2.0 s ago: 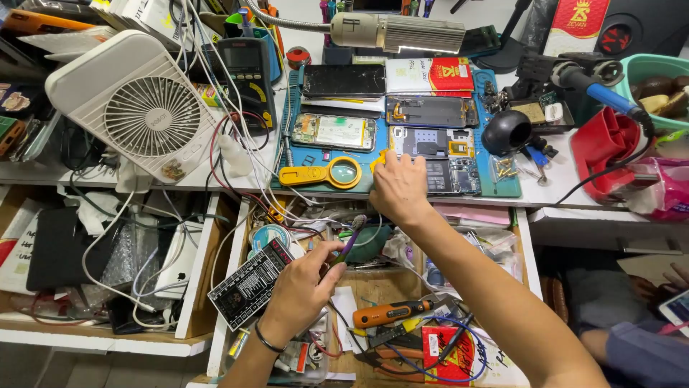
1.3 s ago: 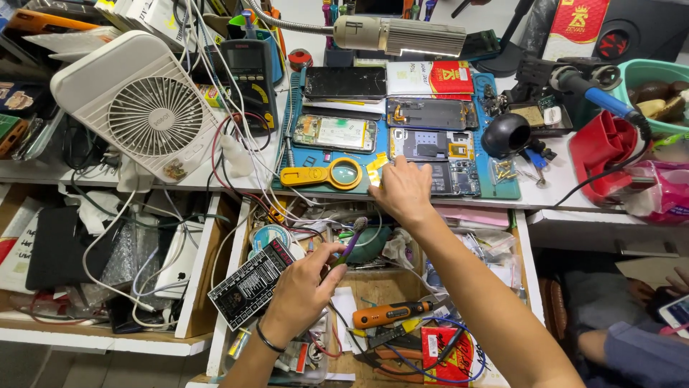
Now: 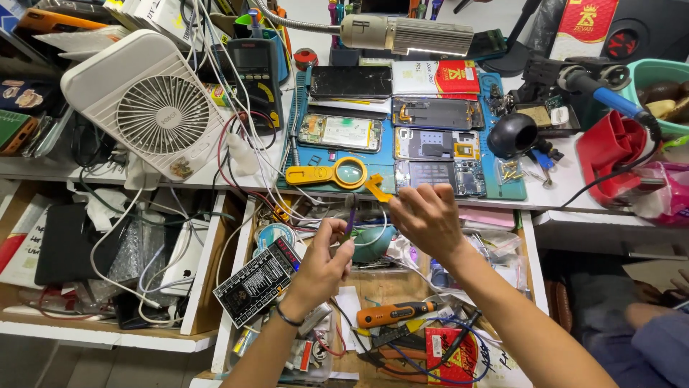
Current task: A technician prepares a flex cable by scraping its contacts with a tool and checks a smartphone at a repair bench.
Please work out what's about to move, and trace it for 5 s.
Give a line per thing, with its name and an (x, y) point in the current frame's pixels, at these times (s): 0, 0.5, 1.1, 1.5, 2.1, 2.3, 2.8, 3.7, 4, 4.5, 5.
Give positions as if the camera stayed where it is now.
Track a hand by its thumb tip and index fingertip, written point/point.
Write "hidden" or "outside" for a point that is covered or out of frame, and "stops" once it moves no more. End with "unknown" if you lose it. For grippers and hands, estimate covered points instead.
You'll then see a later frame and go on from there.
purple and green toothbrush: (350, 223) (354, 206) (369, 204) (367, 202) (386, 225) (394, 240) (398, 240) (399, 244) (400, 252) (405, 254) (385, 241)
orange flex cable: (376, 189) (376, 204) (408, 216) (426, 211) (455, 219) (461, 224) (465, 230) (466, 236) (467, 238) (466, 241) (460, 245)
left hand: (351, 242)/(351, 234) (380, 217)/(368, 217) (396, 223)/(384, 209) (395, 222)/(387, 210) (379, 238)/(389, 217) (387, 248)/(397, 230) (389, 248)/(401, 233) (390, 255)/(398, 239) (394, 266)/(400, 244) (399, 266)/(407, 246) (383, 248)/(388, 240)
right hand: (393, 202)/(393, 203) (392, 246)/(394, 236) (397, 237)/(396, 257) (408, 224)/(399, 245) (437, 212)/(413, 227) (437, 221)/(418, 236) (437, 227)/(423, 246) (436, 228)/(412, 242) (442, 230)/(415, 240) (441, 233)/(416, 243) (433, 235)/(413, 252)

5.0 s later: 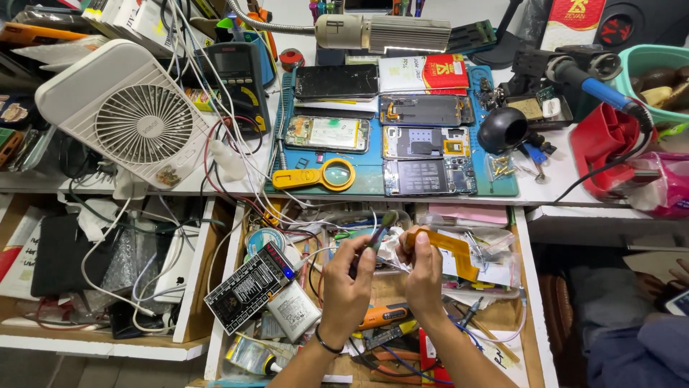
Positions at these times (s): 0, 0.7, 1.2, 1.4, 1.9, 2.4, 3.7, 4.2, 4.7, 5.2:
purple and green toothbrush: (374, 242) (380, 230) (369, 211) (383, 212) (380, 235) (381, 232) (380, 234) (379, 235) (375, 230) (380, 234)
orange flex cable: (450, 245) (441, 252) (407, 258) (400, 259) (411, 267) (411, 264) (408, 265) (413, 264) stops
left hand: (371, 251)/(377, 241) (401, 244)/(395, 241) (379, 242)/(375, 216) (382, 241)/(386, 217) (369, 242)/(383, 229) (372, 239)/(384, 227) (371, 241)/(385, 228) (369, 242)/(383, 230) (364, 237)/(377, 225) (369, 241)/(382, 229)
right hand: (423, 235)/(404, 252) (416, 242)/(396, 249) (444, 211)/(403, 212) (397, 247)/(379, 246) (403, 233)/(387, 229) (407, 232)/(390, 226) (403, 232)/(387, 233) (409, 230)/(394, 228) (413, 226)/(399, 224) (416, 226)/(402, 224)

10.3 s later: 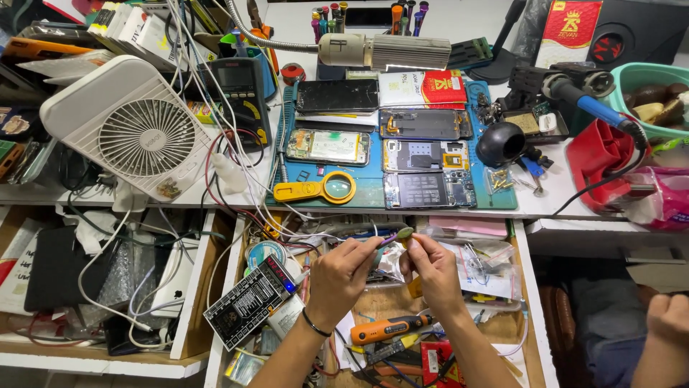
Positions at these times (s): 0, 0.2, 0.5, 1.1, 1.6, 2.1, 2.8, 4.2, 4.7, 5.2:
purple and green toothbrush: (381, 245) (381, 244) (381, 244) (381, 246) (381, 248) (381, 246) (358, 209) (354, 233) (375, 169) (375, 162)
orange flex cable: (415, 275) (415, 275) (416, 275) (416, 274) (415, 276) (416, 276) (413, 272) (411, 236) (417, 255) (441, 262)
left hand: (376, 252)/(383, 238) (375, 253)/(383, 238) (375, 252)/(383, 238) (375, 255)/(382, 240) (375, 255)/(383, 241) (375, 253)/(383, 239) (353, 218)/(358, 200) (348, 244)/(355, 232) (361, 194)/(366, 170) (376, 189)/(369, 168)
right hand: (408, 242)/(394, 239) (408, 242)/(394, 239) (409, 242)/(393, 240) (411, 242)/(395, 243) (408, 243)/(395, 248) (409, 243)/(394, 244) (409, 242)/(392, 242) (417, 239)/(401, 233) (426, 256)/(421, 236) (505, 135)/(515, 136)

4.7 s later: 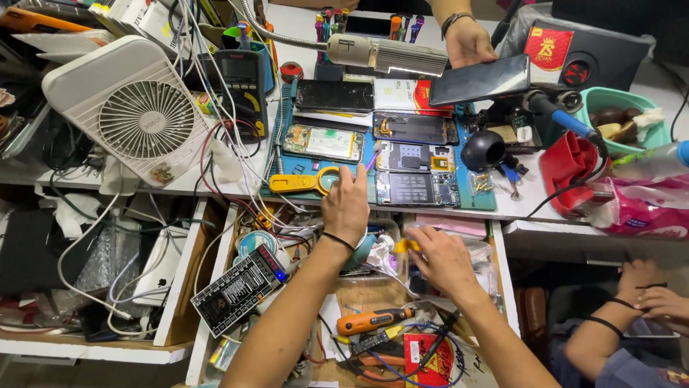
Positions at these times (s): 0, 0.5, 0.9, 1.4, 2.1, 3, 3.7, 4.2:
orange flex cable: (407, 247) (432, 249) (432, 249) (432, 249) (432, 249) (432, 249) hidden hidden
black smartphone with working screen: (480, 81) (480, 81) (476, 88) (470, 91) (488, 71) (441, 186) (414, 186) (426, 184)
left hand: (353, 191)/(358, 169) (367, 188)/(361, 167) (346, 194)/(345, 174) (327, 210)/(326, 191) (322, 223)/(319, 200) (393, 187)/(405, 167) (386, 221)/(379, 176) (388, 222)/(381, 178)
right hand: (411, 254)/(407, 234) (489, 143)/(497, 145) (495, 104)/(487, 109) (469, 113)/(483, 117) (490, 86)/(503, 95) (452, 200)/(442, 170) (438, 220)/(420, 186) (442, 223)/(425, 179)

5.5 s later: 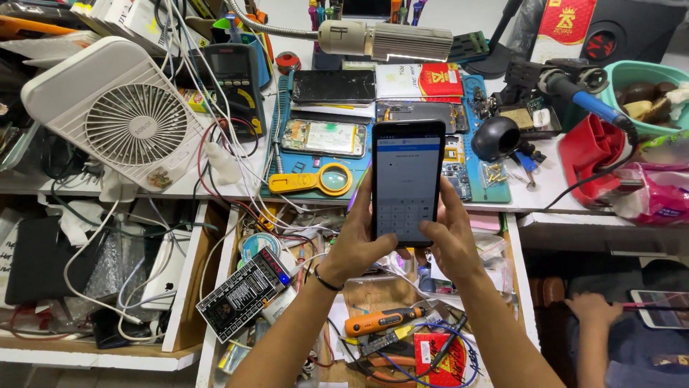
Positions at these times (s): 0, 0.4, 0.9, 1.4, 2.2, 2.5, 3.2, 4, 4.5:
left hand: (394, 237)/(377, 157) (397, 238)/(379, 160) (395, 246)/(386, 165) (393, 248)/(385, 167) (384, 240)/(380, 166) (395, 240)/(381, 159) (386, 230)/(385, 164) (388, 226)/(388, 162) (385, 219)/(387, 162)
right hand: (431, 216)/(426, 164) (421, 213)/(421, 166) (419, 211)/(422, 170) (448, 209)/(425, 170) (441, 217)/(420, 169) (419, 228)/(414, 176) (447, 210)/(415, 171) stops

